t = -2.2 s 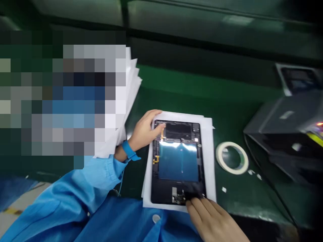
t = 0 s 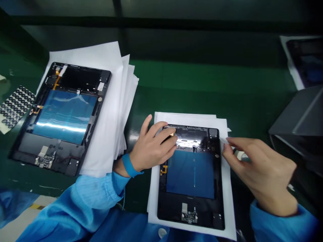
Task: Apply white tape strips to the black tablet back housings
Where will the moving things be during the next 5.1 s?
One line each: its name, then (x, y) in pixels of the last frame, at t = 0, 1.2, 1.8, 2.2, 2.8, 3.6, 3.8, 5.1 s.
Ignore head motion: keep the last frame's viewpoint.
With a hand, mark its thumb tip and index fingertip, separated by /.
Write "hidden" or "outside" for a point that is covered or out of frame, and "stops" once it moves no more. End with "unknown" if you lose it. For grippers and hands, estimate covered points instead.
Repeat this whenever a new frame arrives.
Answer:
white tape strip: (225, 141) hidden hidden hidden (219, 140) (215, 139) (215, 139) hidden
left hand: (174, 145)/(177, 141) (214, 144)/(206, 147) (214, 143)/(202, 146) (213, 143)/(204, 144) (211, 143)/(204, 145) (212, 144)/(204, 146) (211, 144)/(203, 146) (209, 134)/(199, 141)
right hand: (228, 146)/(228, 144) (220, 150)/(217, 141) (218, 152)/(213, 142) (219, 153)/(215, 144) (221, 144)/(223, 140) (218, 145)/(216, 143) (217, 145)/(214, 144) unknown

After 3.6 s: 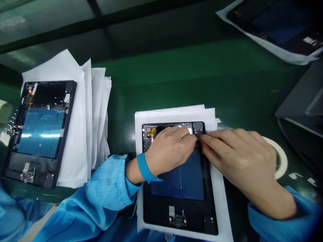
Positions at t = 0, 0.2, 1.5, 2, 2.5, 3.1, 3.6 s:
white tape strip: hidden hidden hidden outside (228, 175) (144, 134) (142, 134)
left hand: (196, 142)/(190, 144) (195, 142)/(190, 144) (195, 130)/(184, 139) (169, 136)/(165, 142) (151, 143)/(154, 133) (153, 146)/(155, 136) (154, 147)/(155, 137)

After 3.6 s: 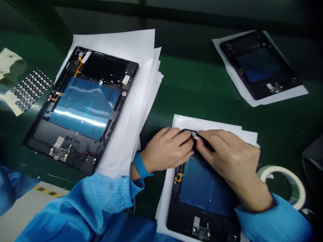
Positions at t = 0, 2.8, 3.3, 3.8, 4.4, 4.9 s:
black tablet back housing: (259, 65) (207, 188) (211, 198) stops
white paper sheet: (240, 84) (168, 181) (169, 208) stops
white tape strip: hidden hidden outside (305, 211) (203, 141) (198, 141)
left hand: (192, 150)/(191, 141) (178, 145)/(190, 128) (180, 143)/(195, 138) (193, 158)/(194, 145) (196, 159)/(193, 146) (196, 159)/(193, 148)
right hand: (201, 138)/(200, 134) outside outside (262, 193)/(264, 189) (206, 143)/(206, 140) (203, 143)/(204, 141)

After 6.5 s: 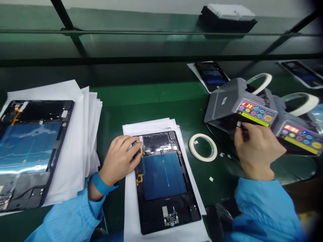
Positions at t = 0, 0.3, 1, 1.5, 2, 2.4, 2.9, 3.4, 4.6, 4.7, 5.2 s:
white tape strip: (239, 124) (231, 134) (177, 154) (176, 154) (178, 155) (179, 156) (179, 157) (180, 157) (180, 165) (181, 166) (186, 144)
left hand: (138, 151)/(142, 145) (139, 152)/(142, 146) (177, 149)/(169, 147) (176, 147)/(169, 147) (184, 148)/(178, 153) (172, 139)/(167, 141) (176, 150)/(171, 153) (178, 151)/(174, 155) (173, 148)/(173, 151) (173, 148)/(173, 152) (175, 147)/(172, 154)
right hand: (238, 131)/(240, 122) (231, 140)/(226, 132) (182, 153)/(178, 145) (182, 152)/(178, 144) (185, 152)/(179, 147) (183, 152)/(177, 144) (184, 152)/(177, 144) (186, 152)/(180, 145) (185, 158)/(180, 149) (184, 159)/(179, 149) (187, 146)/(183, 136)

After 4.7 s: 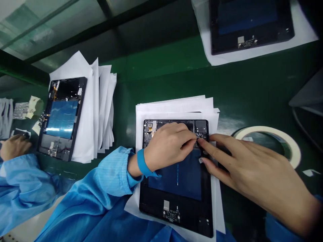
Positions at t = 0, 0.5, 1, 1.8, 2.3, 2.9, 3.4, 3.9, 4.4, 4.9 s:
white tape strip: (201, 161) (216, 134) (206, 137) (212, 145) (215, 149) (208, 160) (205, 161) (214, 156) (206, 133) (202, 136)
left hand: (193, 138)/(193, 142) (197, 138)/(191, 144) (196, 140)/(193, 144) (196, 140)/(193, 144) (197, 140)/(194, 145) (208, 151)/(204, 162) (202, 155)/(198, 163) (198, 142)/(200, 147) (192, 145)/(192, 143) (191, 144)/(192, 143)
right hand: (207, 156)/(203, 142) (219, 139)/(214, 125) (216, 141)/(209, 128) (220, 148)/(213, 147) (221, 153)/(215, 152) (227, 165)/(209, 163) (222, 165)/(203, 166) (222, 162)/(211, 158) (215, 140)/(207, 135) (209, 143)/(204, 139)

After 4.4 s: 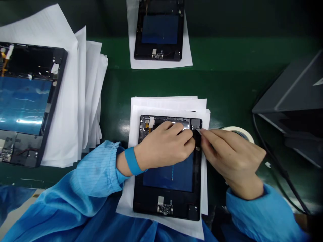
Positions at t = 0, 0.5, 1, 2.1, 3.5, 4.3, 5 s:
black tablet back housing: (160, 28) (160, 28) (160, 28) (160, 28) (173, 177) (174, 169) (175, 170)
white paper sheet: (132, 30) (132, 30) (132, 30) (132, 30) (119, 197) (129, 175) (128, 177)
white tape strip: (199, 131) (194, 134) (194, 134) (192, 134) hidden hidden hidden
left hand: (188, 142)/(186, 140) (187, 141)/(186, 140) (188, 139)/(185, 139) (170, 142)/(166, 140) (146, 106)/(145, 102) (139, 112)/(146, 107) (138, 116)/(146, 113)
right hand: (205, 137)/(201, 133) (201, 140)/(197, 136) (198, 140)/(197, 136) (199, 135)/(197, 122) outside/(180, 236) (209, 137)/(198, 122) (207, 99)/(200, 103)

